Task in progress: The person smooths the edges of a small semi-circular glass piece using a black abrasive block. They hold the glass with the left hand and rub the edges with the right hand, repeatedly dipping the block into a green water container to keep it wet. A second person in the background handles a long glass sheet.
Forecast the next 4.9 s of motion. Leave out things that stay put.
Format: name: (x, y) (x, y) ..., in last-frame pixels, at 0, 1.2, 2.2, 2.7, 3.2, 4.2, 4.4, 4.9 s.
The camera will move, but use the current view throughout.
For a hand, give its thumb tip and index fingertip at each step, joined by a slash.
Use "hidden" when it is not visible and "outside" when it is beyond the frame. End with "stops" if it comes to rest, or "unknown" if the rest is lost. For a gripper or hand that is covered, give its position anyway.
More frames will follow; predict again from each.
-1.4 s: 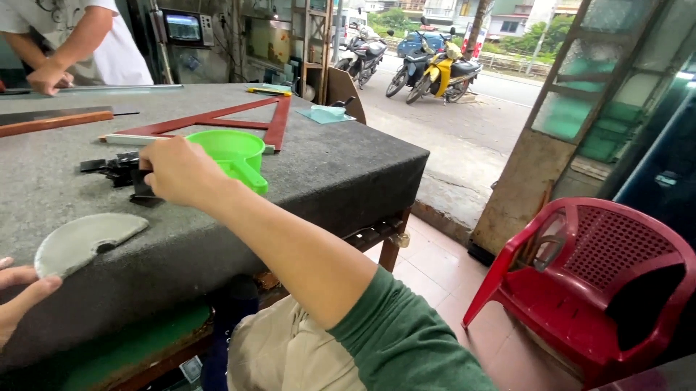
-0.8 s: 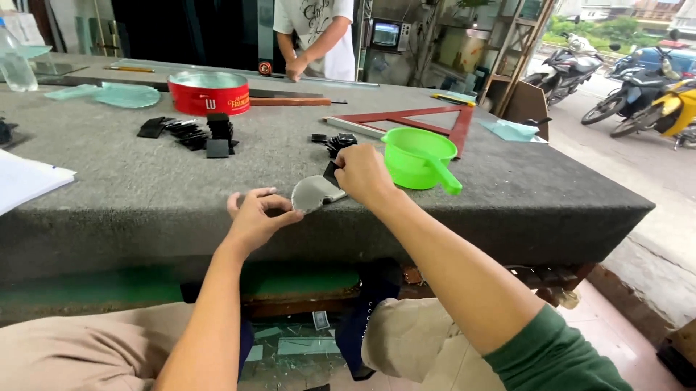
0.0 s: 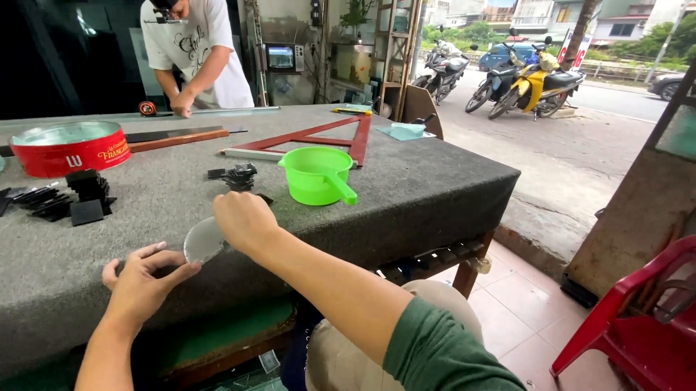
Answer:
small black square tile: hidden (215, 228) (212, 234) (214, 234) (208, 237) (225, 222) (222, 228) (243, 195)
right hand: (239, 225)/(229, 218) (222, 236)/(225, 234) (217, 237)/(224, 233) (215, 235)/(224, 235) (217, 241)/(225, 238) (230, 217)/(239, 216) (228, 220)/(238, 220) (246, 187)/(251, 184)

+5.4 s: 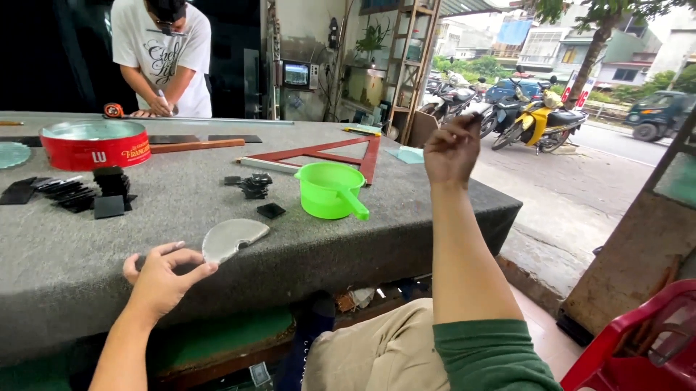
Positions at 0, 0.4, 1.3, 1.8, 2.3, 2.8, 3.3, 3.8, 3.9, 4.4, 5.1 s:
small black square tile: (475, 115) (417, 121) (324, 177) (329, 175) (334, 174) (317, 176) (321, 171) (325, 166) (325, 169) (335, 165) (246, 228)
left hand: (215, 264)/(210, 267) (217, 263)/(211, 268) (219, 262)/(211, 265) (213, 269)/(208, 268) (200, 273)/(200, 264) (215, 257)/(207, 260) (217, 255)/(208, 255) (215, 251)/(207, 255) (214, 250)/(206, 255) (222, 254)/(212, 255) (224, 264)/(213, 269)
right hand: (476, 116)/(471, 114) (428, 123)/(428, 127) (314, 166)/(328, 173) (296, 187)/(312, 185) (339, 173)/(338, 152) (325, 171)/(316, 168) (316, 170)/(323, 176) (329, 159)/(334, 168) (332, 155)/(335, 160) (336, 150)/(343, 162) (250, 224)/(254, 221)

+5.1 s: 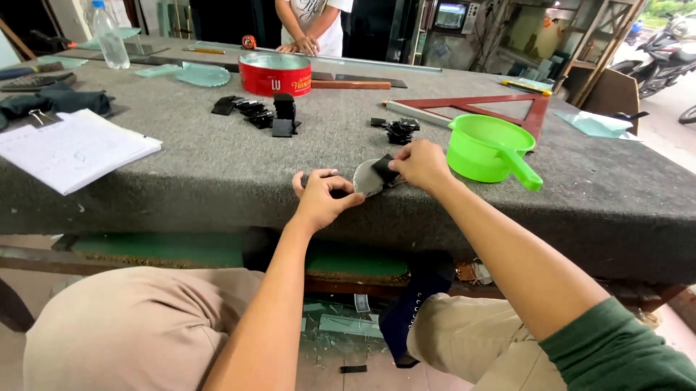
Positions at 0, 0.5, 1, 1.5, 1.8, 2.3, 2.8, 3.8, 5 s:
small black square tile: (386, 168) (386, 164) (392, 154) (382, 164) (378, 168) (377, 169) (381, 166) (383, 173) (391, 164)
right hand: (391, 166)/(394, 163) (389, 166)/(395, 166) (396, 158)/(400, 154) (387, 168)/(392, 164) (382, 176)/(384, 177) (378, 178)/(380, 180) (383, 168)/(382, 167) (386, 172)/(384, 171) (396, 160)/(397, 161)

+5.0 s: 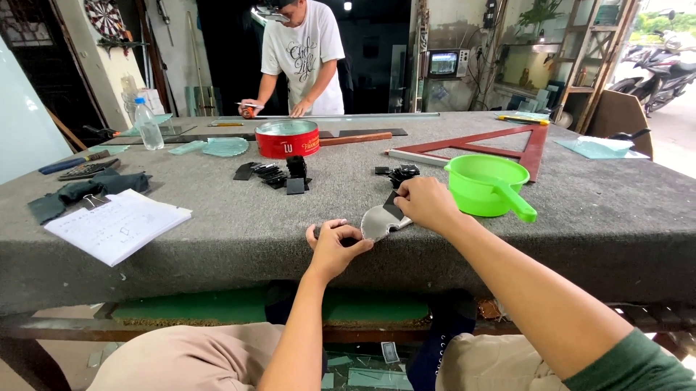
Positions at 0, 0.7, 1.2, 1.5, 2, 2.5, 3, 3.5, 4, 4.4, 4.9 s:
small black square tile: (395, 204) (366, 223) (357, 223) (362, 221) (369, 218) (376, 215) (384, 208) (390, 213) (395, 213) (389, 210) (396, 209)
left hand: (374, 243)/(364, 244) (373, 242)/(362, 243) (369, 241)/(360, 243) (365, 242)/(356, 243) (360, 245)/(355, 251) (369, 241)/(358, 240) (362, 241)/(354, 243) (371, 241)/(360, 241) stops
right hand: (399, 200)/(401, 201) (371, 221)/(376, 222) (369, 220)/(375, 226) (375, 213)/(384, 223) (379, 218)/(374, 223) (378, 217)/(383, 219) (385, 202)/(385, 200) (391, 210)/(395, 208) stops

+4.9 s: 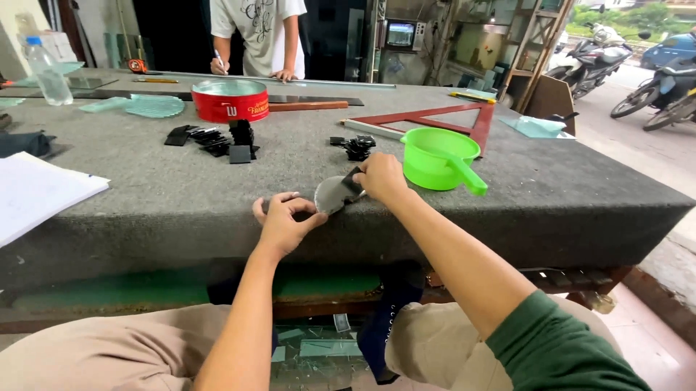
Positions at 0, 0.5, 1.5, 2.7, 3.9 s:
small black square tile: (353, 180) (350, 178) (346, 174) (323, 179) (344, 178)
right hand: (350, 182)/(357, 180) (347, 180)/(353, 177) (345, 177)/(350, 174) (333, 177)/(334, 180) (350, 187)/(353, 188)

